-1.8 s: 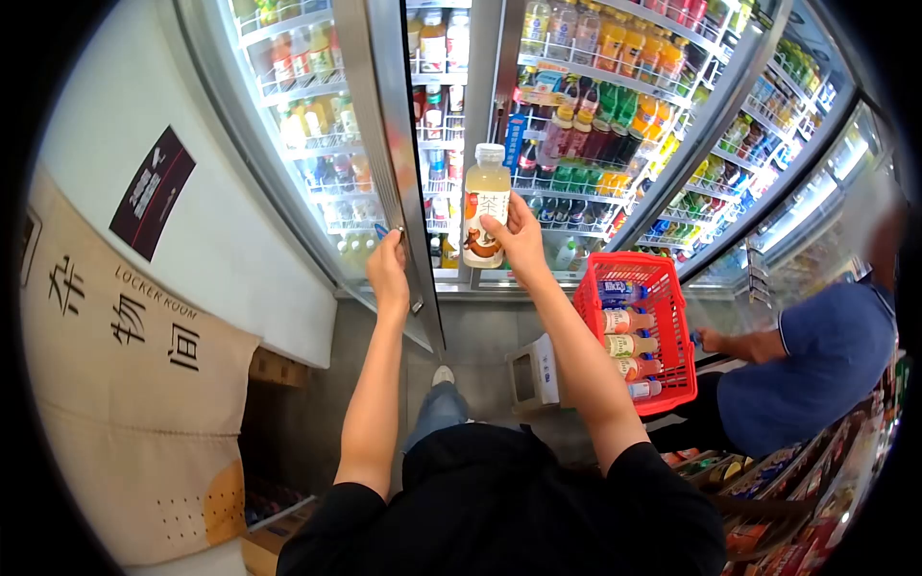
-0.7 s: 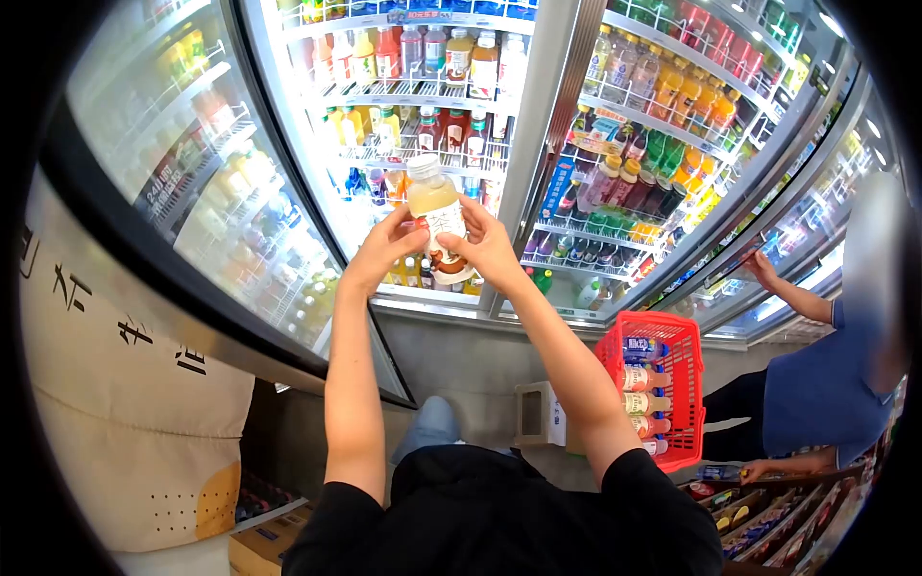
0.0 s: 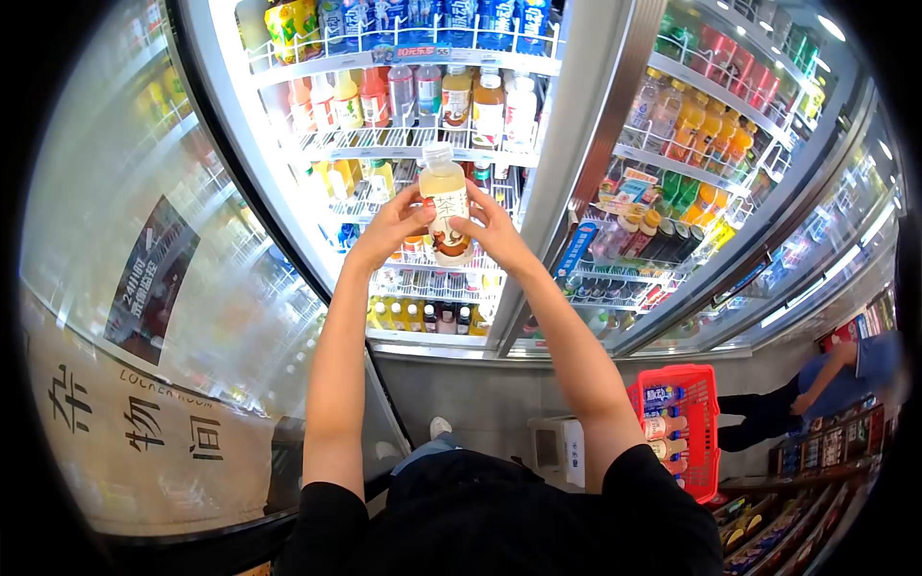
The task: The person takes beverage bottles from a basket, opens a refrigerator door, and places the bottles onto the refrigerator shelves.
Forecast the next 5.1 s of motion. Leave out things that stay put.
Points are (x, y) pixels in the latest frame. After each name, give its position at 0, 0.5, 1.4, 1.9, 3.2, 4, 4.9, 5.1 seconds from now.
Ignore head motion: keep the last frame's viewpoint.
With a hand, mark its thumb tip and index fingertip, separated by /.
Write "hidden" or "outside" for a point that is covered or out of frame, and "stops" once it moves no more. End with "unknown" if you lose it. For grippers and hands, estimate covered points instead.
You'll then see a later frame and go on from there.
pale yellow drink bottle with white and brown label: (445, 206) (426, 168) (460, 104) (462, 116) (452, 107) stops
left hand: (435, 209)/(433, 188) (399, 165)/(400, 149) (437, 105)/(432, 81) (441, 113)/(436, 93) (481, 233)/(485, 218) (652, 372)/(661, 361) (692, 400)/(698, 396) (683, 407)/(685, 403)
right hand: (450, 223)/(461, 181) (419, 177)/(427, 144) (456, 109)/(464, 78) (459, 117)/(465, 103) (520, 260)/(525, 252) (705, 442)/(707, 439) (699, 440)/(701, 437) (689, 438)/(691, 438)

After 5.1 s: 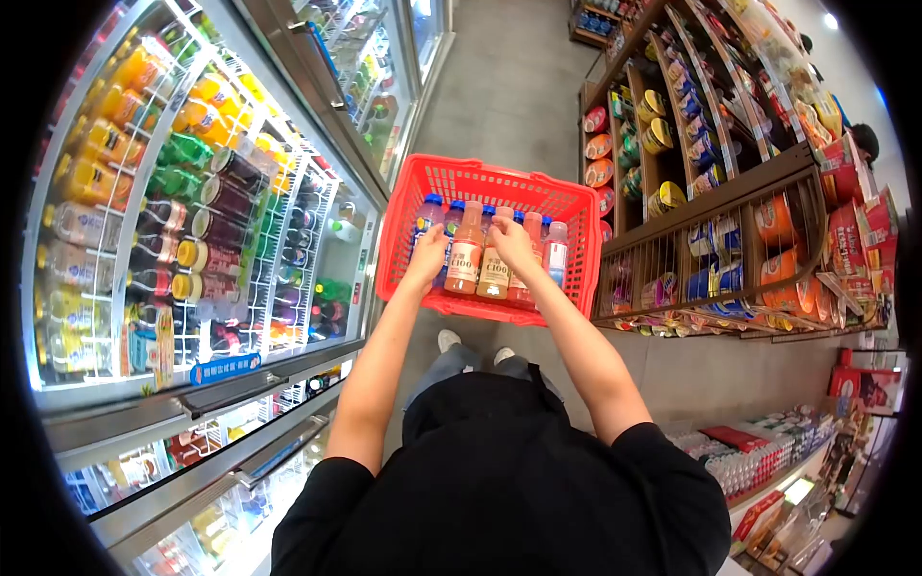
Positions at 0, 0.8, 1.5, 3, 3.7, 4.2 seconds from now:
pink C100 juice bottle: (465, 251) (467, 250) (485, 228) (311, 414) (248, 438) (214, 447)
glass refrigerator door: (216, 526) (216, 526) (216, 526) (216, 526) (216, 526) (179, 571)
left hand: (445, 232)/(443, 218) (473, 263)/(461, 250) (492, 245)/(475, 223) (337, 448)/(302, 416) (247, 465)/(232, 451) (181, 436)/(207, 448)
right hand: (495, 225)/(497, 215) (482, 236)/(483, 225) (495, 234)/(493, 224) (341, 436)/(309, 392) (276, 463)/(248, 429) (243, 476)/(214, 438)

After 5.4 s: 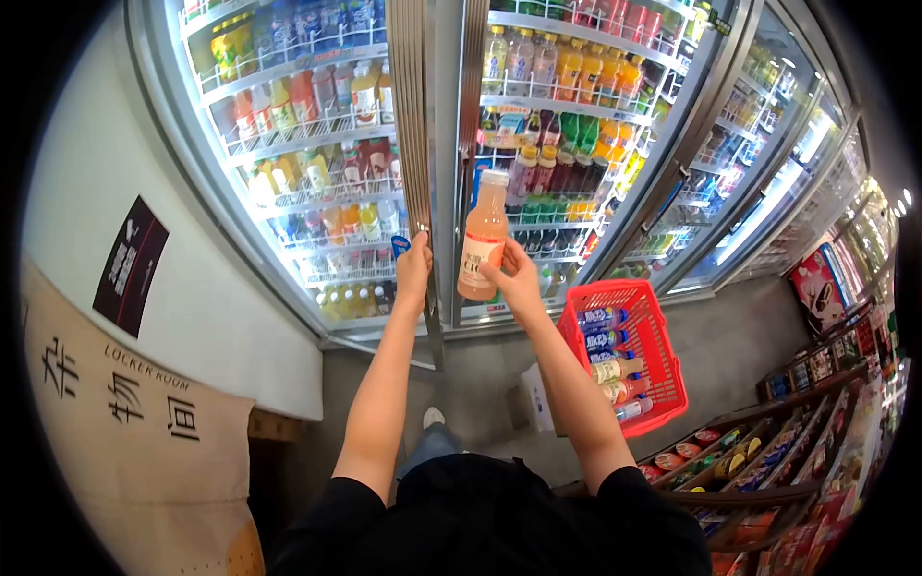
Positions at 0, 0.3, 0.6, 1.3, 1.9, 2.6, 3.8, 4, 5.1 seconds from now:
pink C100 juice bottle: (484, 238) (461, 276) (439, 282) (379, 253) (293, 270) (251, 241) (237, 133) (229, 122) (227, 119)
glass refrigerator door: (310, 166) (289, 206) (265, 221) (252, 228) (144, 295) (129, 288) stops
left hand: (420, 233)/(421, 264) (376, 304)/(378, 313) (408, 331)/(403, 328) (336, 292)/(334, 281) (267, 296)/(267, 286) (248, 261)/(247, 248) (235, 149)/(231, 146) (227, 138)/(224, 135) (220, 126)/(219, 116)
right hand: (481, 266)/(495, 235) (462, 306)/(472, 267) (441, 314)/(449, 272) (383, 286)/(392, 248) (303, 298)/(309, 260) (260, 262)/(265, 230) (241, 147)/(248, 126) (233, 140)/(239, 118) (231, 130)/(232, 108)

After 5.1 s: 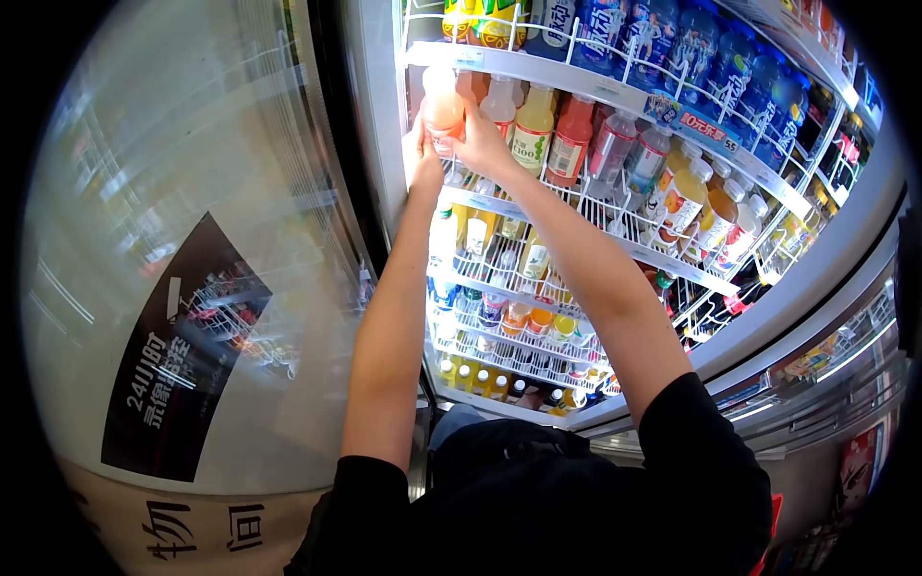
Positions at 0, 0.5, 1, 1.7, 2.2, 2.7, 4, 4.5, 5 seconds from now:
left hand: (427, 123)/(428, 100) (435, 143)/(434, 132) (444, 182)/(431, 158) (587, 314)/(581, 298) (679, 388)/(674, 364) (707, 489)/(712, 463) (767, 549)/(772, 539) (756, 564)/(758, 558) (726, 565)/(721, 559)
right hand: (443, 137)/(457, 97) (438, 150)/(460, 124) (473, 170)/(488, 138) (630, 310)/(622, 279) (724, 394)/(724, 366) (738, 503)/(746, 482) outside outside outside/(725, 575)

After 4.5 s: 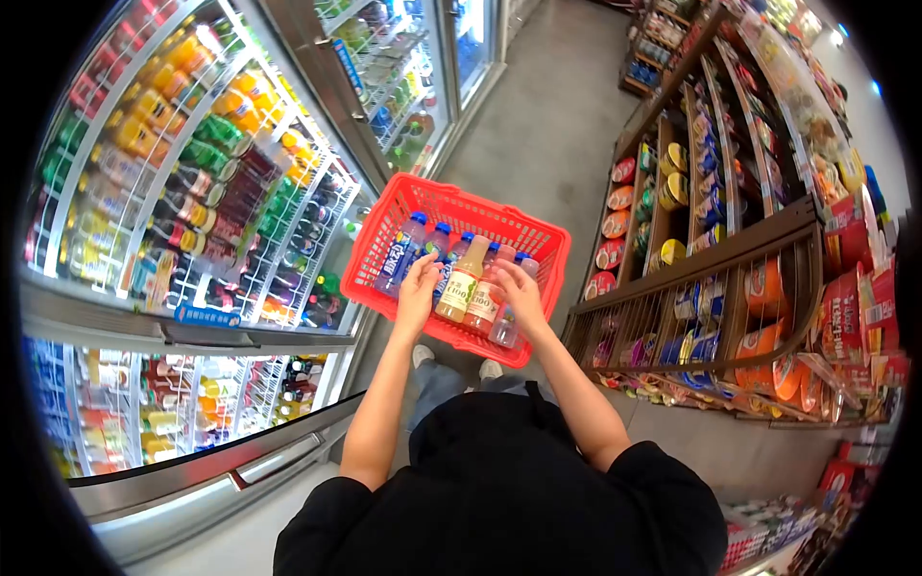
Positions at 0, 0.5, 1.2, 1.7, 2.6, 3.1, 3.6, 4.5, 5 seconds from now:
yellow-green C100 juice bottle: (461, 282) (462, 277) (462, 278) (464, 263) (364, 284) (249, 347) (212, 386) (174, 355) (171, 365)
glass refrigerator door: (223, 490) (223, 490) (223, 490) (223, 490) (223, 490) (223, 490) (223, 490) (105, 469) (115, 485)
left hand: (434, 268)/(435, 253) (452, 278)/(451, 274) (463, 291)/(461, 293) (461, 284)/(466, 278) (378, 330)/(366, 290) (268, 385)/(250, 353) (225, 416)/(212, 392) (149, 365)/(170, 376) (168, 397)/(190, 408)
right hand: (501, 271)/(498, 261) (474, 284)/(475, 276) (478, 283)/(482, 275) (473, 269)/(482, 257) (378, 310)/(372, 282) (262, 368)/(255, 337) (220, 405)/(214, 385) (183, 373)/(174, 346) (181, 382)/(170, 357)

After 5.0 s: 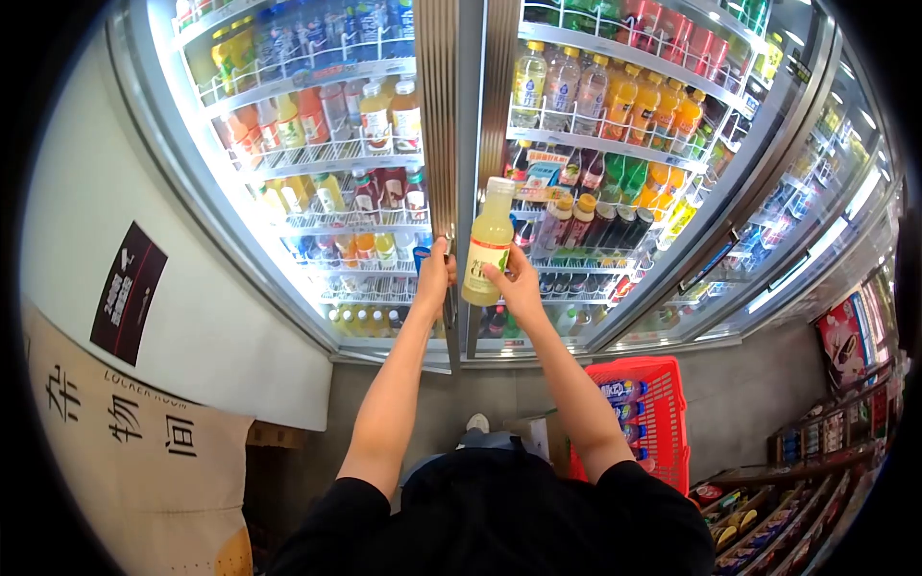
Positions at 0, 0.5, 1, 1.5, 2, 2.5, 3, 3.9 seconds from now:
yellow-green C100 juice bottle: (488, 243) (445, 341) (471, 361) (421, 309) (325, 325) (274, 265) (249, 212) (257, 132)
glass refrigerator door: (317, 180) (279, 281) (236, 317) (245, 299) (144, 352) (132, 321) stops
left hand: (439, 238)/(440, 271) (385, 355)/(405, 379) (406, 367)/(417, 353) (370, 334)/(364, 316) (253, 378)/(228, 368) (267, 290)/(258, 261) (242, 234)/(237, 212) (248, 151)/(245, 137)
right hand: (485, 267)/(495, 240) (438, 380)/(451, 343) (463, 401)/(477, 361) (418, 353)/(429, 307) (335, 359)/(335, 313) (279, 291)/(283, 252) (248, 236)/(255, 205) (254, 154)/(262, 129)

